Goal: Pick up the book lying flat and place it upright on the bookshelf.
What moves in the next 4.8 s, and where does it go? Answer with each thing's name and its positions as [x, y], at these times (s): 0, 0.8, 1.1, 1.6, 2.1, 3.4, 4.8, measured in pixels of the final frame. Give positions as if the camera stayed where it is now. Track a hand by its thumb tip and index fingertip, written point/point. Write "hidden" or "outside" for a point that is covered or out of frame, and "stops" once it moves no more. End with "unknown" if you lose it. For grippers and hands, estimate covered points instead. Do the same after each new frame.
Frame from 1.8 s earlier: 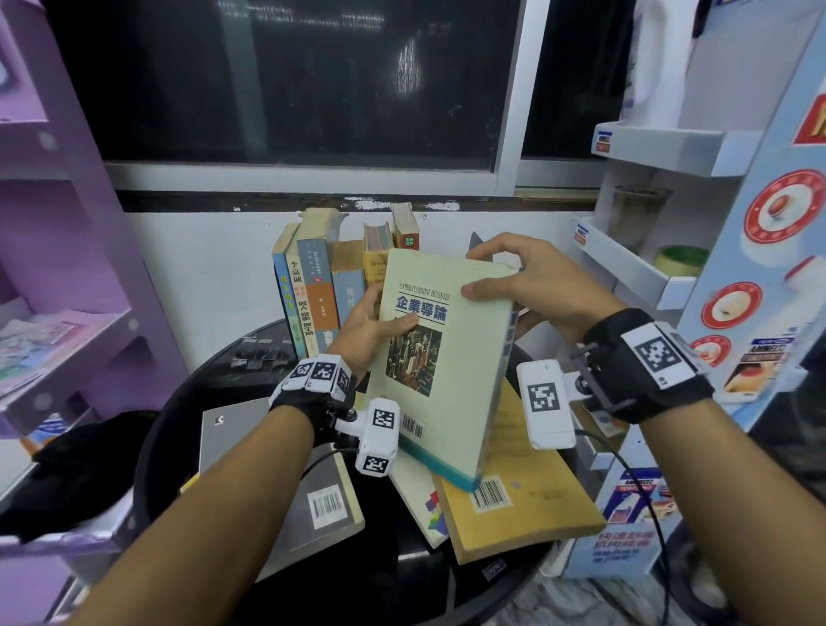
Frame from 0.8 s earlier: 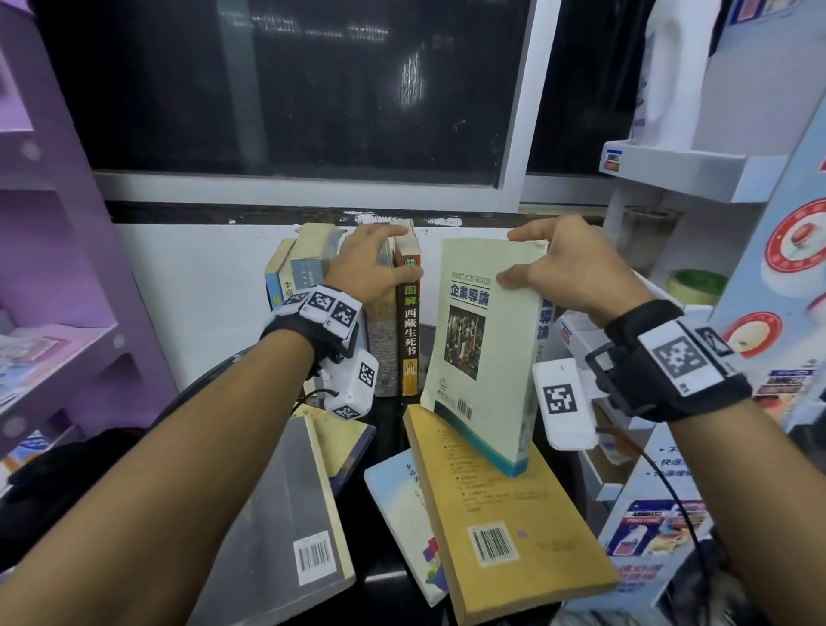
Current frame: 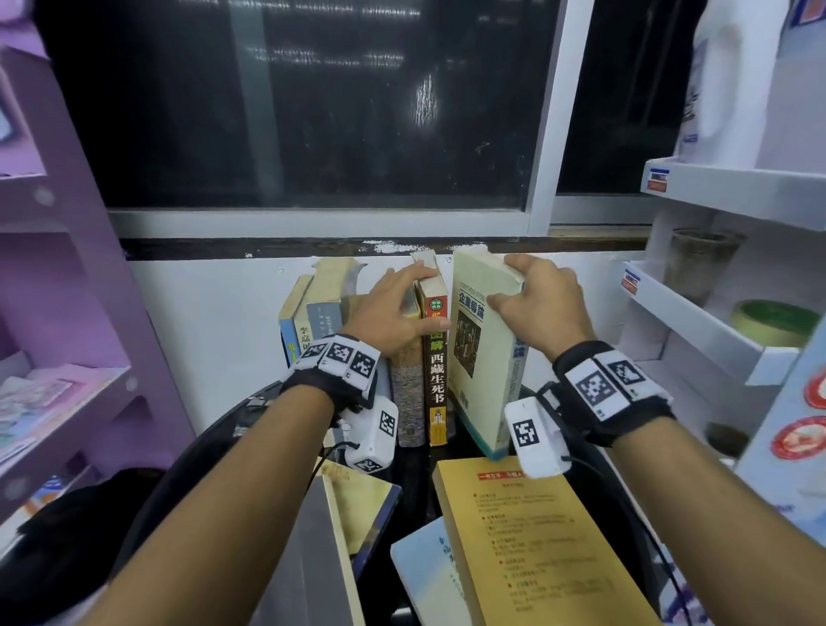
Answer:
pale green book with photo cover: [485, 351] [455, 357] [455, 359] [448, 362] [448, 366] [436, 401] [436, 401]
left hand: [449, 320]/[436, 272] [447, 327]/[434, 272] [446, 329]/[434, 271] [444, 326]/[430, 271] [444, 326]/[431, 271] [348, 394]/[351, 364] [239, 543]/[230, 510]
right hand: [490, 291]/[502, 256] [452, 299]/[462, 270] [446, 322]/[452, 271] [442, 354]/[445, 277] [442, 354]/[443, 284] [418, 368]/[427, 337] [278, 603]/[316, 493]

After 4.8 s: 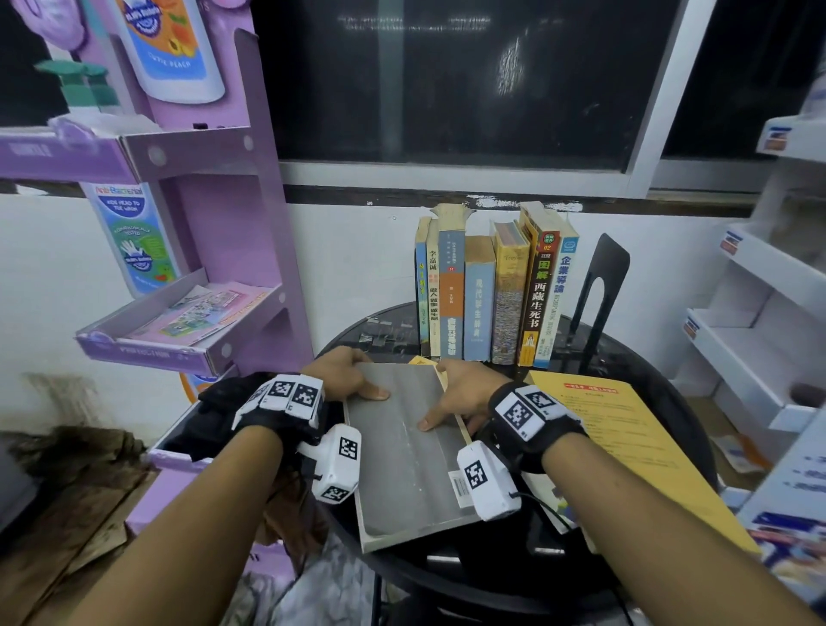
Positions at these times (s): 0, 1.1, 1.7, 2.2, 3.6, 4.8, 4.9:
gray book with barcode: [408, 452] [414, 352] [413, 357] [405, 365] [591, 351] [594, 326] [593, 328]
left hand: [385, 396]/[376, 377] [401, 303]/[390, 269] [404, 306]/[393, 284] [410, 300]/[402, 283] [563, 226]/[554, 210] [577, 244]/[568, 228] [577, 244]/[570, 223]
right hand: [419, 429]/[436, 375] [442, 301]/[444, 278] [430, 315]/[424, 277] [423, 311]/[419, 260] [636, 275]/[622, 232] [625, 255]/[620, 223] [620, 256]/[616, 226]

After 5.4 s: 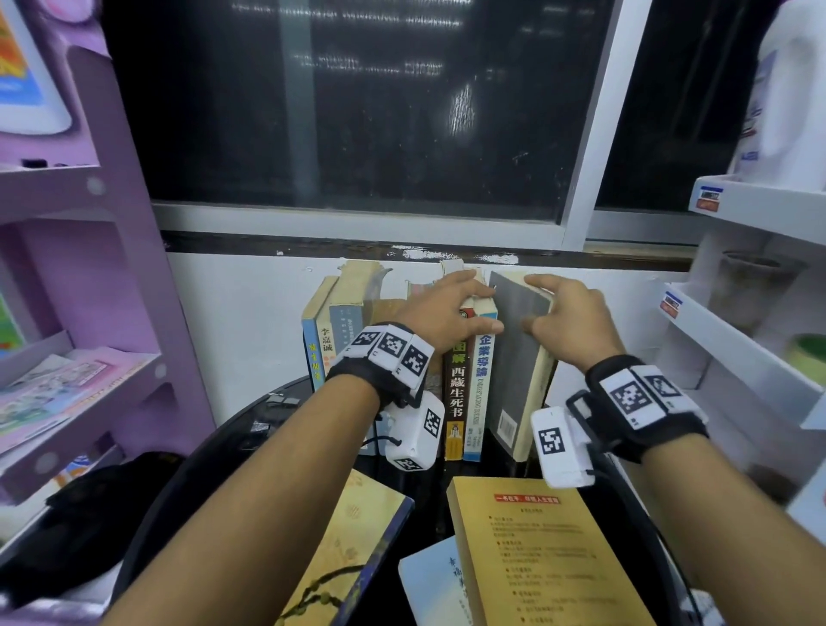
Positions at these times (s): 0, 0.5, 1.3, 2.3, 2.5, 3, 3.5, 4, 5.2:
gray book with barcode: [521, 365] [499, 383] [494, 379] [489, 380] [490, 382] [492, 390] [498, 409] [521, 339] [521, 339]
left hand: [500, 324]/[492, 290] [490, 337]/[490, 289] [489, 338]/[488, 291] [486, 335]/[482, 290] [487, 335]/[483, 291] [487, 334]/[488, 291] [473, 360]/[477, 305] [487, 438]/[473, 372] [526, 576]/[473, 491]
right hand: [523, 318]/[528, 276] [488, 331]/[491, 295] [492, 391]/[486, 307] [484, 384]/[483, 313] [483, 385]/[486, 316] [484, 386]/[484, 322] [496, 400]/[499, 316] [503, 449]/[509, 374] [543, 553]/[565, 498]

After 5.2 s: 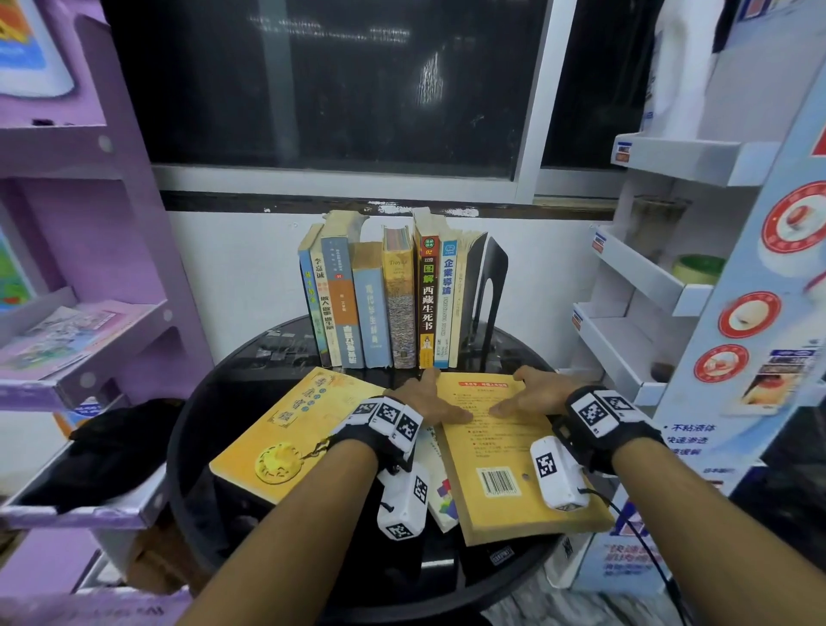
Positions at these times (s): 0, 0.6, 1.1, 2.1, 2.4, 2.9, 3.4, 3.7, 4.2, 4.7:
large mustard-yellow book: [510, 454] [508, 451] [508, 433] [457, 343] [450, 349] [434, 362] [443, 362] [447, 359] [502, 350] [536, 337]
left hand: [477, 420]/[441, 382] [467, 418]/[443, 355] [467, 400]/[452, 328] [434, 291]/[405, 243] [426, 286]/[402, 256] [413, 293]/[396, 263] [421, 289]/[407, 258] [424, 284]/[412, 254] [443, 257]/[431, 218] [477, 248]/[473, 216]
right hand: [491, 411]/[510, 382] [490, 418]/[514, 389] [497, 396]/[534, 358] [472, 300]/[521, 257] [461, 290]/[472, 251] [430, 302]/[425, 248] [446, 311]/[436, 245] [450, 304]/[444, 242] [522, 282]/[516, 225] [553, 272]/[555, 217]

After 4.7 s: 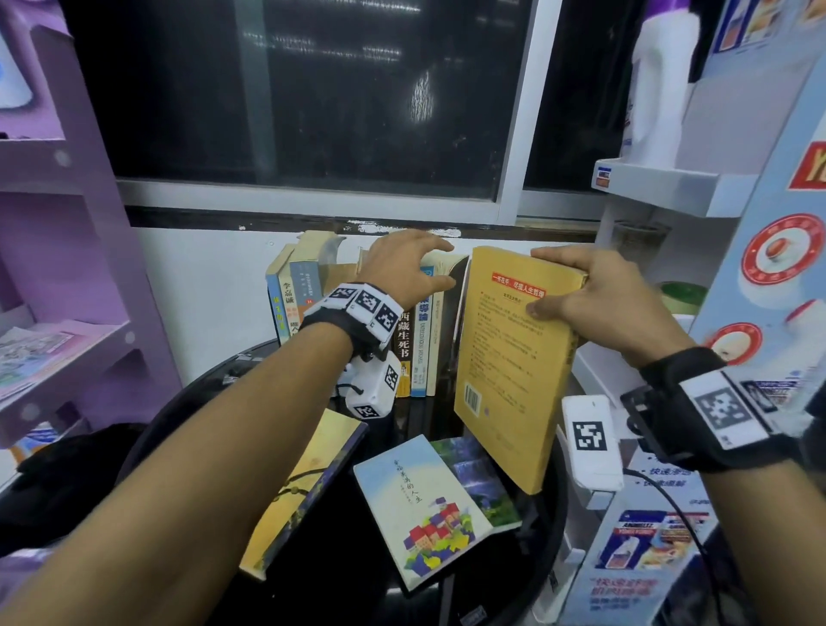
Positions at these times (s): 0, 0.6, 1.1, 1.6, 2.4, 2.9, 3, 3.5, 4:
large mustard-yellow book: [516, 364] [491, 330] [466, 316] [452, 306] [444, 312] stops
left hand: [453, 275]/[450, 242] [449, 297]/[450, 272] [439, 299]/[439, 276] [435, 300]/[432, 276] [430, 298]/[424, 236] [431, 296]/[425, 249] [431, 295]/[424, 249] [432, 295]/[423, 249] [436, 295]/[434, 269]
right hand: [528, 306]/[531, 247] [500, 284]/[510, 237] [470, 276]/[482, 236] [450, 271]/[465, 235] [437, 301]/[440, 241] [441, 333]/[437, 259] [440, 339]/[434, 270] [440, 344]/[435, 277] [434, 341]/[437, 276]

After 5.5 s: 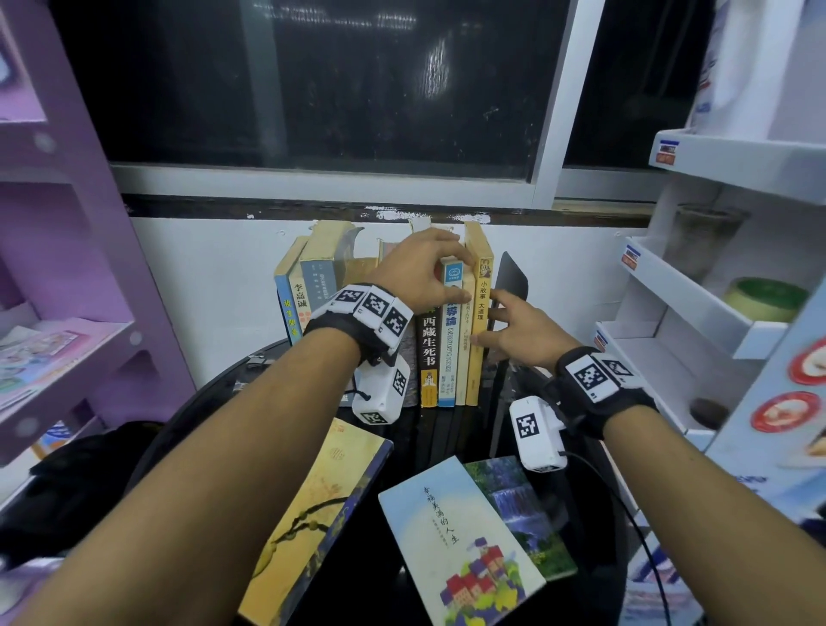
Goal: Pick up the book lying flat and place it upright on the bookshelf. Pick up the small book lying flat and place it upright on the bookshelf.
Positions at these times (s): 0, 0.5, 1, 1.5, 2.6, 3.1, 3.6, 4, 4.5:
large mustard-yellow book: [479, 325] [454, 433] stops
small light blue book with colorful houses: [460, 542] [460, 542] [460, 542] [460, 542] [454, 535] [421, 487] [404, 429] [396, 383] [477, 393]
left hand: [469, 292]/[472, 261] [453, 313]/[456, 273] [393, 386]/[389, 342] [323, 453]/[299, 411] [316, 491]/[297, 431] [388, 475]/[378, 430] [385, 432]/[396, 410] [375, 389]/[378, 353] [444, 320]/[439, 278]
right hand: [468, 337]/[473, 295] [477, 350]/[481, 301] [402, 408]/[418, 363] [333, 457]/[372, 412] [380, 510]/[382, 479] [372, 445]/[379, 423] [365, 386]/[381, 359] [405, 385]/[395, 349] [486, 365]/[475, 335]

